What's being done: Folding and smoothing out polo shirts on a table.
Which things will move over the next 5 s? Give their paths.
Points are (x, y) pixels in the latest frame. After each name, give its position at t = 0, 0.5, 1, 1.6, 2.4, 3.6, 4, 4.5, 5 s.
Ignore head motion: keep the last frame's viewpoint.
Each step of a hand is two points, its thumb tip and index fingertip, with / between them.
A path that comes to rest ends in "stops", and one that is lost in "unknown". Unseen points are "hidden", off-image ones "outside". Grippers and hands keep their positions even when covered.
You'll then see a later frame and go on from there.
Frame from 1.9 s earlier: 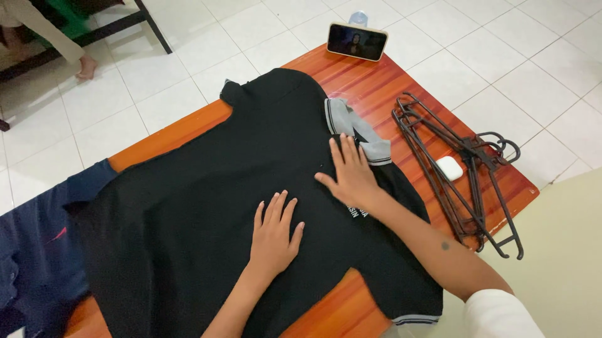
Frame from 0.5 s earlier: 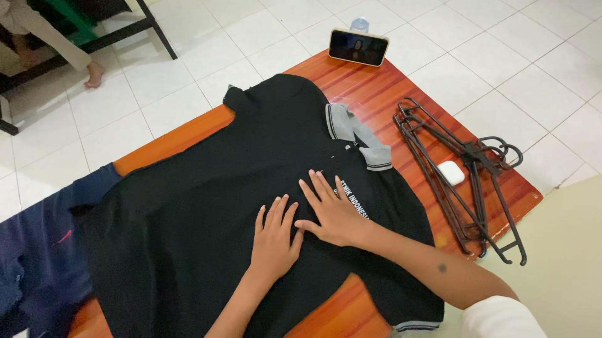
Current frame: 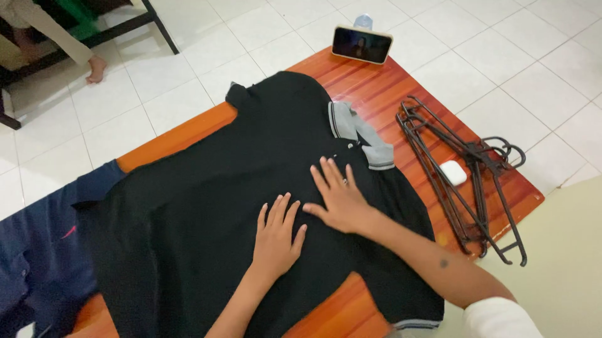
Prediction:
black polo shirt with grey collar: (247, 204) (248, 202) (252, 205) (259, 199) (254, 204) stops
right hand: (308, 206)/(319, 166) (325, 178)/(337, 145) (326, 181)/(337, 146) (308, 219)/(303, 180) (310, 212)/(302, 185) (311, 201)/(315, 165) (314, 197)/(318, 164) stops

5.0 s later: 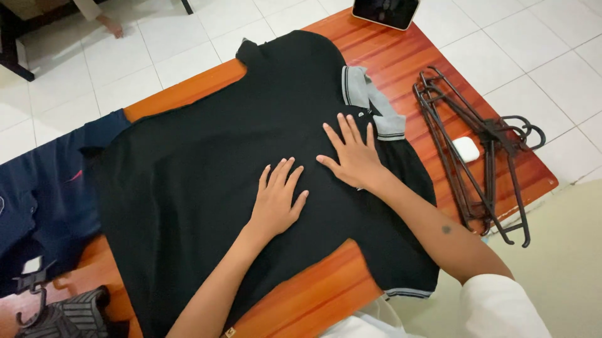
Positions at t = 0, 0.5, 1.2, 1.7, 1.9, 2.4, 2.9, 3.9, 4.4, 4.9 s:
right hand: (319, 159)/(328, 124) (320, 157)/(329, 122) (321, 156)/(329, 123) (308, 171)/(316, 131) (303, 183)/(305, 144) (308, 180)/(318, 140) (317, 168)/(323, 132) (306, 180)/(310, 142) (298, 190)/(304, 147) (307, 173)/(320, 133)

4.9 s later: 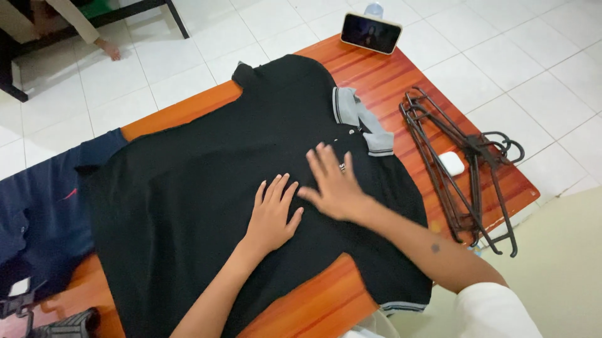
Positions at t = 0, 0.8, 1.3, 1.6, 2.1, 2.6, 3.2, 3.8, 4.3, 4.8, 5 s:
right hand: (301, 192)/(313, 153) (300, 190)/(308, 153) (319, 172)/(329, 141) (321, 170)/(329, 140) (325, 173)/(330, 143) (325, 173)/(330, 142) (326, 172)/(330, 141) (325, 173)/(330, 143) (326, 172)/(330, 142) (305, 194)/(308, 155) (313, 182)/(322, 144)

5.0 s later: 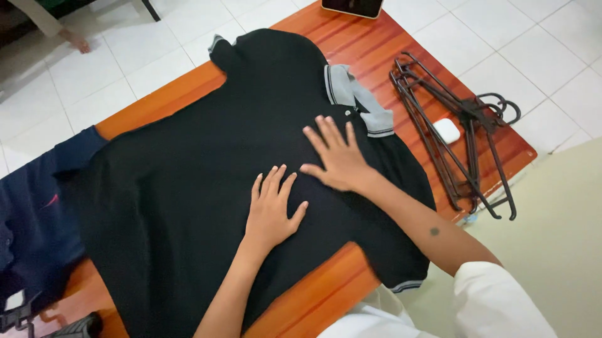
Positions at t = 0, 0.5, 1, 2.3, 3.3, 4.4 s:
right hand: (304, 167)/(309, 127) (299, 180)/(302, 139) (297, 175)/(303, 131) (291, 193)/(292, 150) (313, 148)/(328, 110) (313, 152)/(329, 114)

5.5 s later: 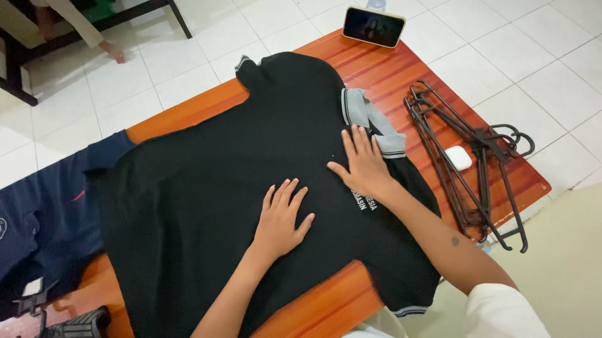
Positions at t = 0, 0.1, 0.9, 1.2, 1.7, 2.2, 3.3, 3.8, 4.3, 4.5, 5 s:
right hand: (328, 167)/(344, 132) (328, 167)/(344, 132) (310, 192)/(322, 152) (325, 167)/(344, 133) (325, 172)/(339, 136) (320, 177)/(335, 141) (315, 182)/(327, 145) (309, 196)/(318, 157) (308, 190)/(318, 153) (310, 187)/(319, 150) (304, 199)/(311, 160)

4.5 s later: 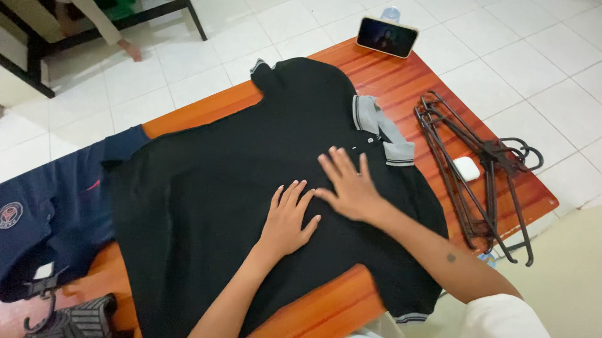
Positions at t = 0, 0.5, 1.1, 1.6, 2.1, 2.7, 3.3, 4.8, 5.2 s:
right hand: (318, 191)/(327, 155) (311, 202)/(319, 164) (320, 188)/(331, 153) (321, 189)/(333, 154) (320, 190)/(335, 153) (319, 193)/(331, 156) (326, 181)/(341, 145) (323, 191)/(336, 153) (327, 181)/(344, 145)

